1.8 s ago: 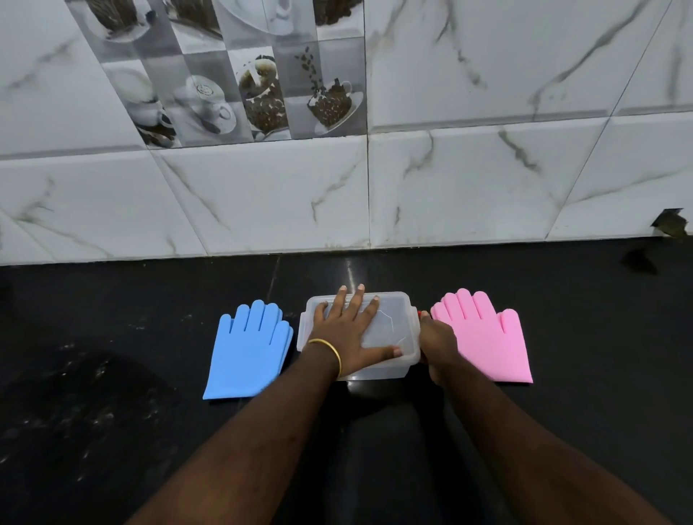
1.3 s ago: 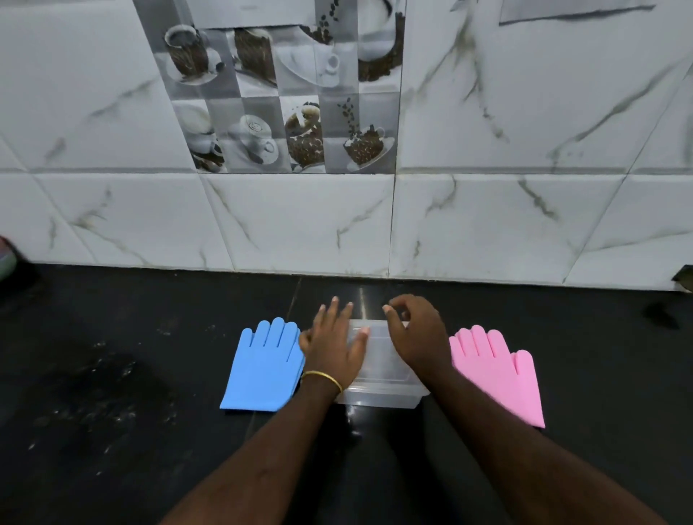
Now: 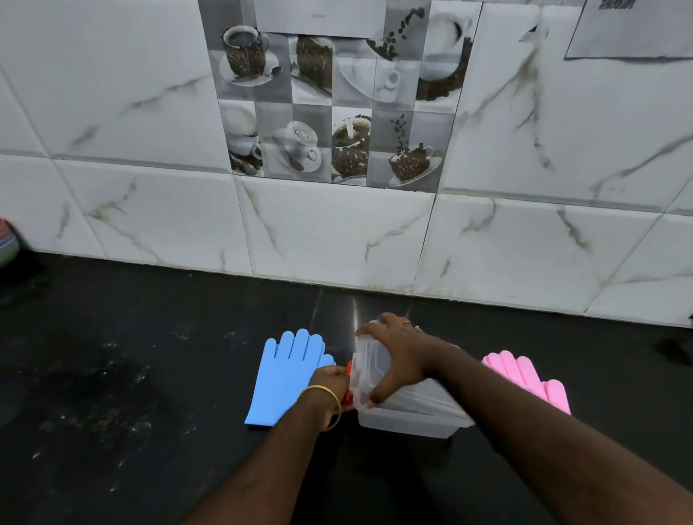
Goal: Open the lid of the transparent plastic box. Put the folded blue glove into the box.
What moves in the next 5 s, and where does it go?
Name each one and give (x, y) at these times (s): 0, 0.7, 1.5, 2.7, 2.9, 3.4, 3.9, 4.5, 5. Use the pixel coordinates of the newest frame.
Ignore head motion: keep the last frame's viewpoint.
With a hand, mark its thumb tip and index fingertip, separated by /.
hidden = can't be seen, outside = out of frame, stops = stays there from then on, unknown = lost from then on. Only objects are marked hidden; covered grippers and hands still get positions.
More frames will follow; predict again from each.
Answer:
transparent plastic lid: (412, 373) (413, 274) (404, 323) (403, 333) stops
folded blue rubber glove: (286, 378) (286, 378) (286, 378) (286, 378) (286, 378) (295, 374) (293, 331) (343, 289) (401, 322)
left hand: (356, 379)/(358, 381) (357, 295)/(366, 295) (359, 326)/(360, 323) (319, 320)/(302, 327) (284, 372)/(260, 360) (283, 401)/(268, 400) (290, 316)/(287, 322) (325, 329)/(384, 326) (331, 281)/(382, 289)
right hand: (369, 401)/(358, 332) (445, 280)/(462, 246) (441, 324)/(442, 332) (373, 294)/(389, 297) (316, 324)/(325, 321) (281, 407)/(283, 426) (304, 316)/(269, 354) (353, 281)/(356, 281) (426, 320)/(423, 313)

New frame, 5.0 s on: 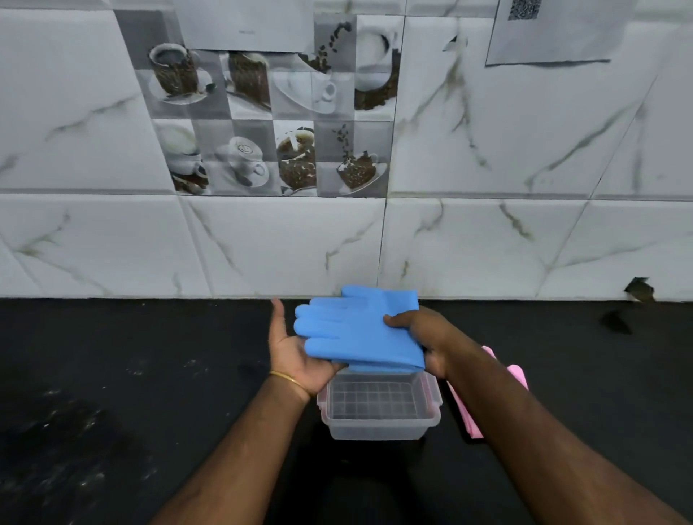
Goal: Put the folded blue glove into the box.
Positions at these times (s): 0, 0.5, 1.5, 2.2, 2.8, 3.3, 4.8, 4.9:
folded blue rubber glove: (361, 329) (370, 372) (371, 378) (376, 383) (371, 391) (375, 403) (383, 403) (392, 401)
left hand: (285, 297)/(338, 298) (332, 353)/(356, 351) (357, 365)/(376, 369) (366, 404)/(370, 395) (369, 402)/(378, 381) (363, 418)/(368, 398) (377, 408)/(371, 375) (374, 405)/(368, 377)
right hand: (384, 324)/(381, 318) (407, 364)/(417, 344) (398, 390)/(390, 378) (397, 392)/(391, 377) (386, 389)/(375, 375) (381, 401)/(374, 379) (396, 398)/(380, 380) (409, 383)/(393, 370)

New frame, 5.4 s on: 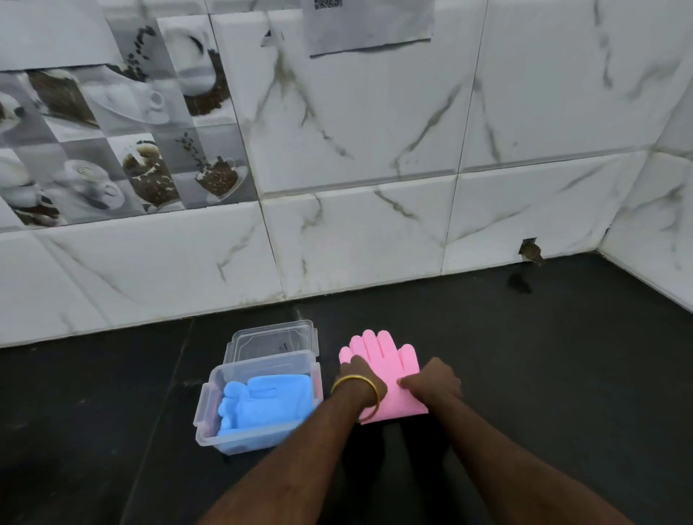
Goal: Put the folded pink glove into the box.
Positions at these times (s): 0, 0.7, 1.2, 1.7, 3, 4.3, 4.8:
folded pink rubber glove: (383, 376) (389, 363) (385, 339) (268, 308) (252, 383) (270, 402) (271, 403)
left hand: (380, 380)/(357, 357) (388, 377)/(385, 385) (392, 345)/(387, 347) (259, 327)/(315, 320) (223, 382)/(254, 371) (253, 425)/(262, 408) (259, 426)/(267, 402)
right hand: (399, 381)/(424, 374) (405, 366)/(407, 367) (395, 339)/(394, 327) (281, 308)/(277, 299) (275, 387)/(265, 365) (285, 392)/(274, 382) (274, 398)/(274, 389)

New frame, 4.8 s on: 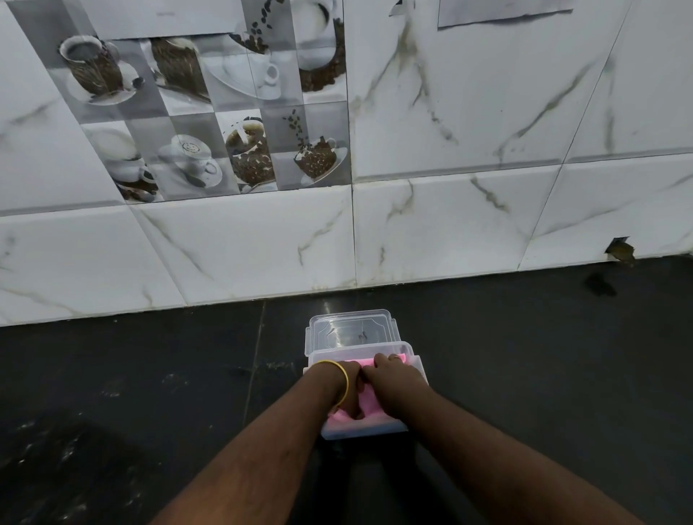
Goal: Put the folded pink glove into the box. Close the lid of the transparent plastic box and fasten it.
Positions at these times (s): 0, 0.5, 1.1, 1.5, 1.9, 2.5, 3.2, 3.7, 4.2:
transparent plastic lid: (351, 331) (351, 331) (351, 331) (351, 331) (351, 331) (350, 329) (359, 300) (352, 290) (364, 330)
left hand: (360, 414)/(359, 389) (360, 412)/(360, 390) (345, 420)/(360, 364) (347, 418)/(358, 374) (349, 338)/(350, 331) (311, 329)/(305, 340) (306, 265)/(308, 294) (275, 265)/(289, 292) (305, 358)/(298, 346)
right hand: (371, 386)/(367, 377) (371, 386)/(364, 377) (377, 380)/(366, 369) (375, 384)/(361, 374) (381, 340)/(368, 333) (382, 332)/(397, 330) (389, 299)/(396, 300) (411, 296)/(401, 291) (408, 326)/(425, 305)

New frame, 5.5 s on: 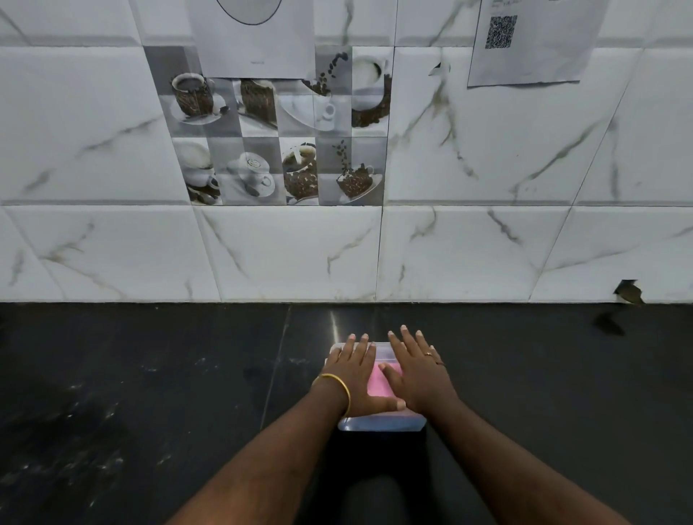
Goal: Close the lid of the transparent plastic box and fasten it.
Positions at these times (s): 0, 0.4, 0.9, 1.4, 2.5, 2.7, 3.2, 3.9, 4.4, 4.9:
left hand: (401, 401)/(372, 341) (401, 408)/(374, 342) (382, 372)/(358, 331) (347, 375)/(343, 393) (353, 374)/(340, 345) (395, 364)/(380, 333) (428, 388)/(405, 341) (430, 390)/(404, 341) (430, 388)/(406, 340) (411, 357)/(388, 324)
right hand: (383, 363)/(391, 331) (381, 373)/(392, 339) (379, 373)/(393, 338) (364, 367)/(391, 335) (369, 364)/(390, 335) (398, 362)/(402, 339) (425, 366)/(412, 386) (419, 364)/(423, 365) (421, 360)/(428, 360) (418, 362)/(438, 357)

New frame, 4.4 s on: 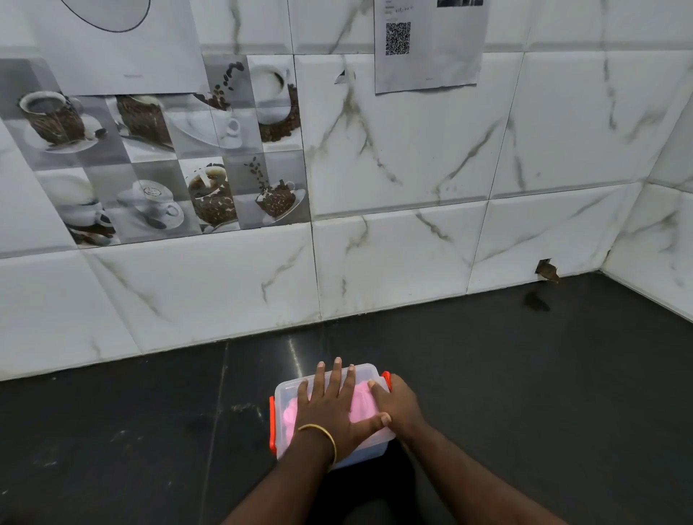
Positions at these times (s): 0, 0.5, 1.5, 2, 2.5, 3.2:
transparent plastic lid: (332, 407) (330, 412) (322, 385) (315, 341) (314, 321) (314, 317)
transparent plastic box with red latches: (334, 419) (334, 419) (326, 396) (318, 354) (316, 335) (316, 331)
left hand: (384, 414)/(354, 362) (359, 386)/(332, 351) (306, 422)/(273, 387) (301, 370)/(273, 346) (301, 345)/(276, 323) (300, 341)/(275, 319)
right hand: (372, 381)/(380, 377) (370, 385)/(389, 373) (330, 420)/(375, 359) (318, 368)/(359, 323) (317, 345)/(354, 304) (316, 341)/(353, 301)

